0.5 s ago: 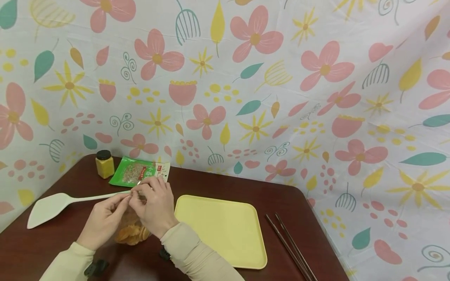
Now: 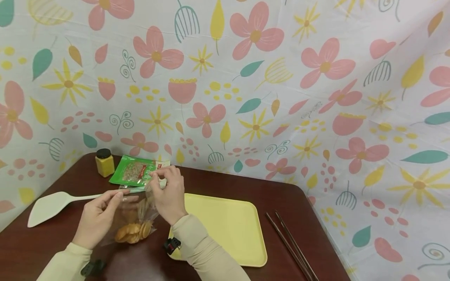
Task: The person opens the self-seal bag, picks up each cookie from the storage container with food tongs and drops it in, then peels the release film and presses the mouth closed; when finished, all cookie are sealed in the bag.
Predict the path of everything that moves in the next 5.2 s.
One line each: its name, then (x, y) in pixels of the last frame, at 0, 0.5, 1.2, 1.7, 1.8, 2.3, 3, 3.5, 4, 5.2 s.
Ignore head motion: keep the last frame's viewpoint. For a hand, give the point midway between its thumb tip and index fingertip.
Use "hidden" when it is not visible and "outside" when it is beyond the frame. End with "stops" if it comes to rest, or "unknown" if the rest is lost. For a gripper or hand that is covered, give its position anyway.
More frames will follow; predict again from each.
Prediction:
thin translucent release film strip: (146, 186) (155, 181) (178, 176) (183, 177) (185, 177) (192, 177) (161, 208) (159, 225) stops
left hand: (135, 192) (131, 190) (125, 190) (125, 190) (124, 190) (121, 190) (123, 196) (123, 198) (123, 200) (117, 198)
right hand: (159, 176) (171, 172) (197, 168) (208, 166) (210, 166) (222, 164) (167, 212) (152, 197) (158, 195) (166, 192)

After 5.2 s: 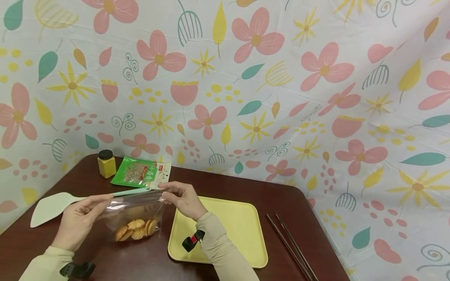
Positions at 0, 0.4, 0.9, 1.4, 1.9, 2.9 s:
clear self-seal bag with cookies: (136, 217) (137, 217) (138, 217) (138, 218) (138, 214) (139, 204)
right hand: (168, 192) (169, 196) (168, 199) (168, 199) (166, 196) (159, 178)

